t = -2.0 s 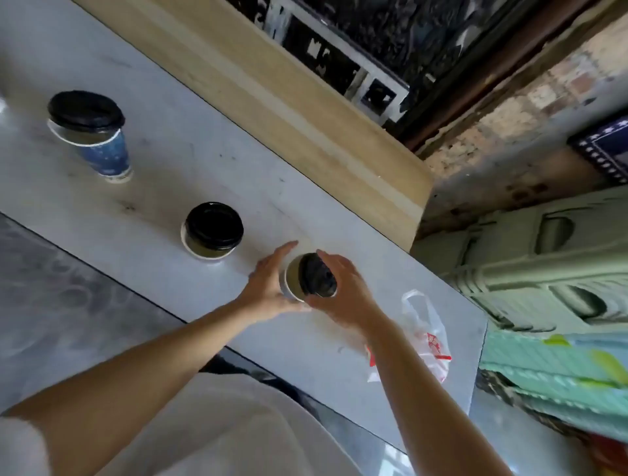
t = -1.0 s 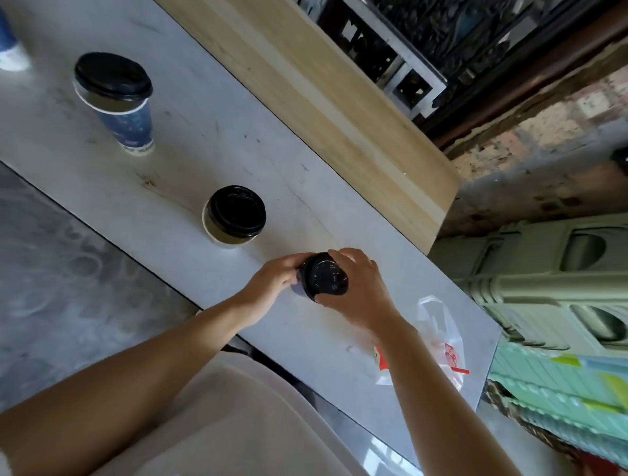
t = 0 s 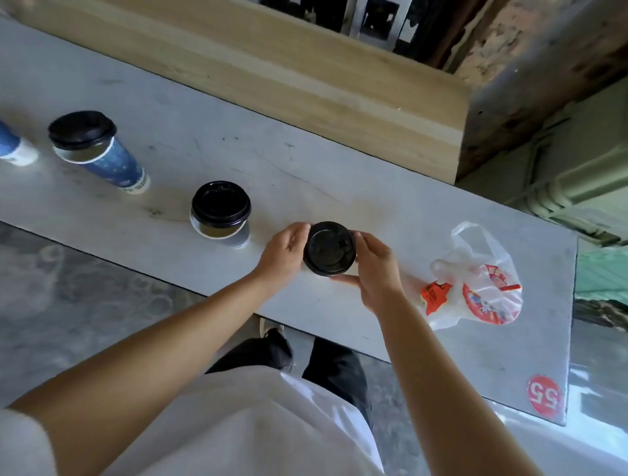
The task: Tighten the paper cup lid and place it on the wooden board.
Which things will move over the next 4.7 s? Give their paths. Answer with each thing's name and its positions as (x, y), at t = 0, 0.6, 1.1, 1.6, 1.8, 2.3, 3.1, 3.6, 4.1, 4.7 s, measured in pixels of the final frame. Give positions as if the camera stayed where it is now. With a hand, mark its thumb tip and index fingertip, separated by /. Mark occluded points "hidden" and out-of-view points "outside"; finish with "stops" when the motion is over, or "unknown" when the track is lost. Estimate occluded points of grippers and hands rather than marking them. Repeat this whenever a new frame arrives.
left hand: (308, 224)/(316, 237) (302, 223)/(318, 223) (309, 221)/(313, 235) (311, 222)/(324, 232) (311, 222)/(326, 229) (308, 223)/(314, 230) (315, 224)/(327, 224) (306, 226)/(332, 221) (309, 224)/(306, 237) (299, 211)/(303, 226)

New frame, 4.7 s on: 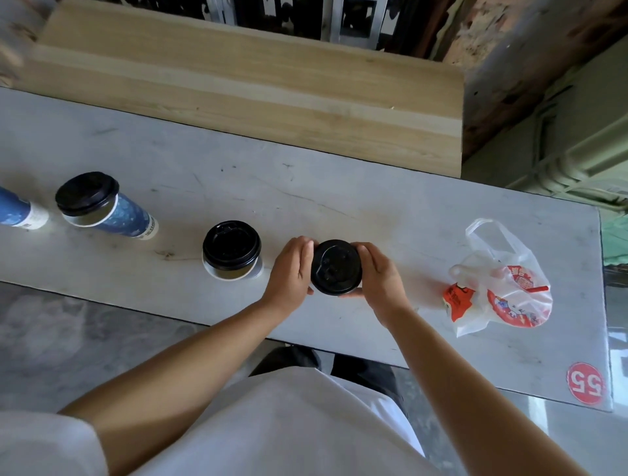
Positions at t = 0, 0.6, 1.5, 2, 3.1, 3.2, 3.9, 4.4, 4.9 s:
blue paper cup: (335, 272) (343, 272) (380, 146) (360, 43) (351, 79) (367, 70) (361, 99) (359, 115) (350, 127)
black plastic cup lid: (336, 267) (340, 262) (354, 180) (342, 110) (329, 133) (351, 131) (323, 96) (370, 79) (358, 99)
left hand: (308, 240)/(315, 252) (307, 241)/(326, 253) (333, 259)/(298, 254) stops
right hand: (360, 250)/(344, 252) (350, 295)/(344, 253) (390, 160)/(343, 144) (368, 83)/(331, 70) (363, 102)/(330, 90) (367, 96)/(353, 85) (347, 124)/(350, 88) (351, 122)/(369, 96) (336, 134)/(359, 109)

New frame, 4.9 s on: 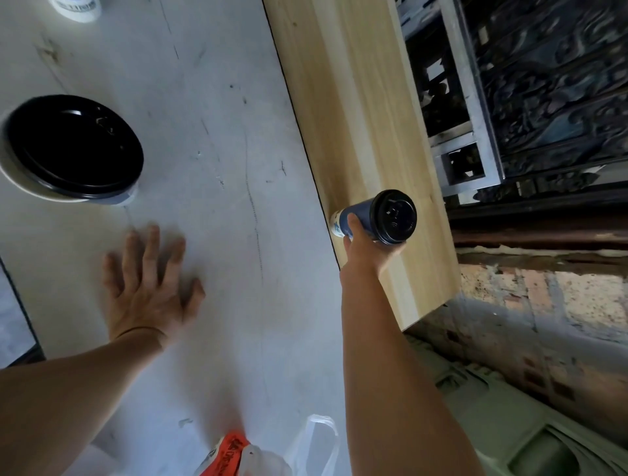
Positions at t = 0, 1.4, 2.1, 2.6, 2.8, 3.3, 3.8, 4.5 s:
blue paper cup: (78, 188) (78, 188) (35, 159) (52, 161) (57, 156) (67, 177) (52, 175) (48, 182)
black plastic cup lid: (75, 146) (75, 146) (76, 146) (85, 144) (88, 142) (81, 172) (63, 170) (59, 177)
left hand: (196, 283)/(173, 237) outside/(52, 255) (34, 82)/(56, 99) (53, 122)/(89, 115) (62, 122)/(98, 105) (73, 109)/(71, 134) (51, 124)/(66, 133) (45, 132)/(67, 142)
right hand: (346, 210)/(384, 219) (163, 246)/(172, 234) (83, 143)/(129, 152) (68, 166)/(119, 134) (82, 166)/(126, 123) (130, 175)/(107, 152) (113, 181)/(86, 161) (88, 189)/(77, 169)

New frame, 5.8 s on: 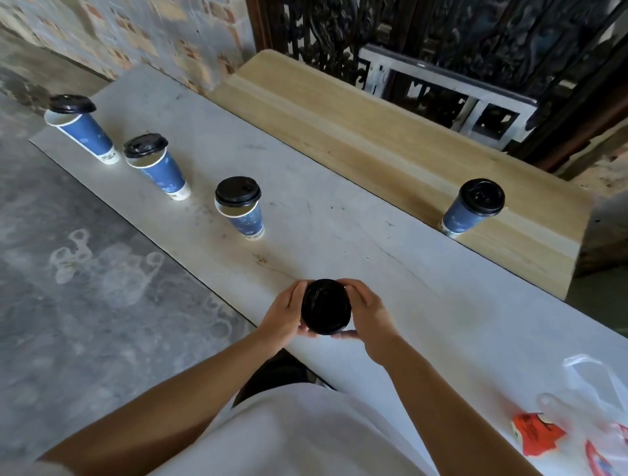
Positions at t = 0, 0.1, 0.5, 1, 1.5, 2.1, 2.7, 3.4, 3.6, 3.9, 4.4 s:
blue paper cup: (325, 312) (325, 312) (325, 311) (334, 325) (332, 320) (331, 320) (334, 324) (332, 324) (332, 324) (326, 309) (337, 291)
black plastic cup lid: (326, 306) (325, 307) (326, 305) (335, 321) (333, 315) (331, 315) (334, 319) (332, 318) (333, 318) (324, 299) (326, 272)
left hand: (308, 285)/(319, 287) (309, 287)/(319, 286) (310, 288)/(315, 293) (317, 291)/(315, 308) (315, 285)/(315, 298) (314, 285)/(317, 298) (314, 295)/(321, 302) (309, 294)/(318, 307) (310, 290)/(318, 306) (301, 277)/(316, 289) (290, 265)/(298, 272)
right hand: (349, 290)/(333, 286) (348, 291)/(335, 285) (351, 292)/(334, 288) (355, 295)/(341, 302) (349, 296)/(338, 299) (355, 298)/(343, 297) (359, 306)/(342, 308) (358, 303)/(341, 303) (360, 304)/(343, 301) (340, 297)/(333, 285) (324, 308)/(334, 262)

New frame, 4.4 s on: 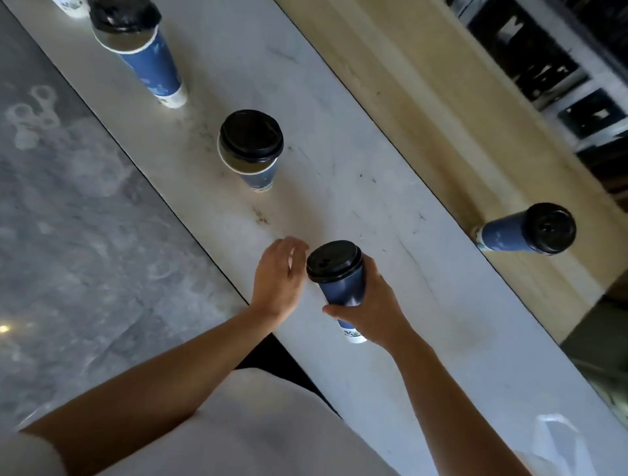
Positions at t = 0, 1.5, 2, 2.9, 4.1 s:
blue paper cup: (344, 294) (433, 152) (425, 168) (430, 179) (395, 238)
black plastic cup lid: (335, 261) (359, 233) (355, 235) (346, 239) (346, 239)
left hand: (298, 251)/(304, 256) (303, 252)/(278, 226) stops
right hand: (324, 312)/(349, 257) (411, 190)/(393, 157) (409, 203)/(388, 174) (414, 199)/(398, 175) (392, 252)/(391, 234)

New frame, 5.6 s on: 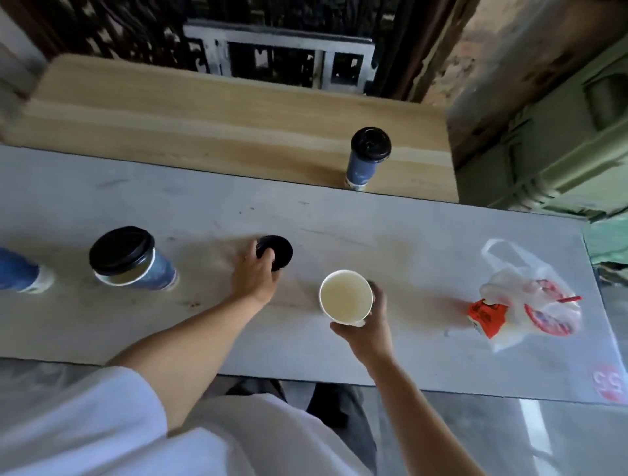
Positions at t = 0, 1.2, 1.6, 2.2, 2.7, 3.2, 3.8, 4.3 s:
blue paper cup: (346, 297) (347, 309) (347, 309) (347, 309) (344, 303) (343, 298) (344, 297) (337, 308)
black plastic cup lid: (274, 252) (395, 308) (403, 280) (391, 288) (375, 289) (369, 292) (369, 296) (360, 309)
left hand: (276, 269)/(269, 262) (342, 278)/(344, 275) (337, 272)/(341, 269) (338, 276)/(331, 269) (330, 285)/(332, 271) (322, 275)/(331, 276) (319, 275)/(335, 266) (319, 273)/(323, 280)
right hand: (334, 328)/(361, 287) (377, 291)/(370, 292) (373, 287)/(370, 290) (371, 291)/(373, 288) (364, 299)/(368, 285) (368, 297)/(359, 291) (371, 294)/(362, 279) (366, 287)/(348, 284)

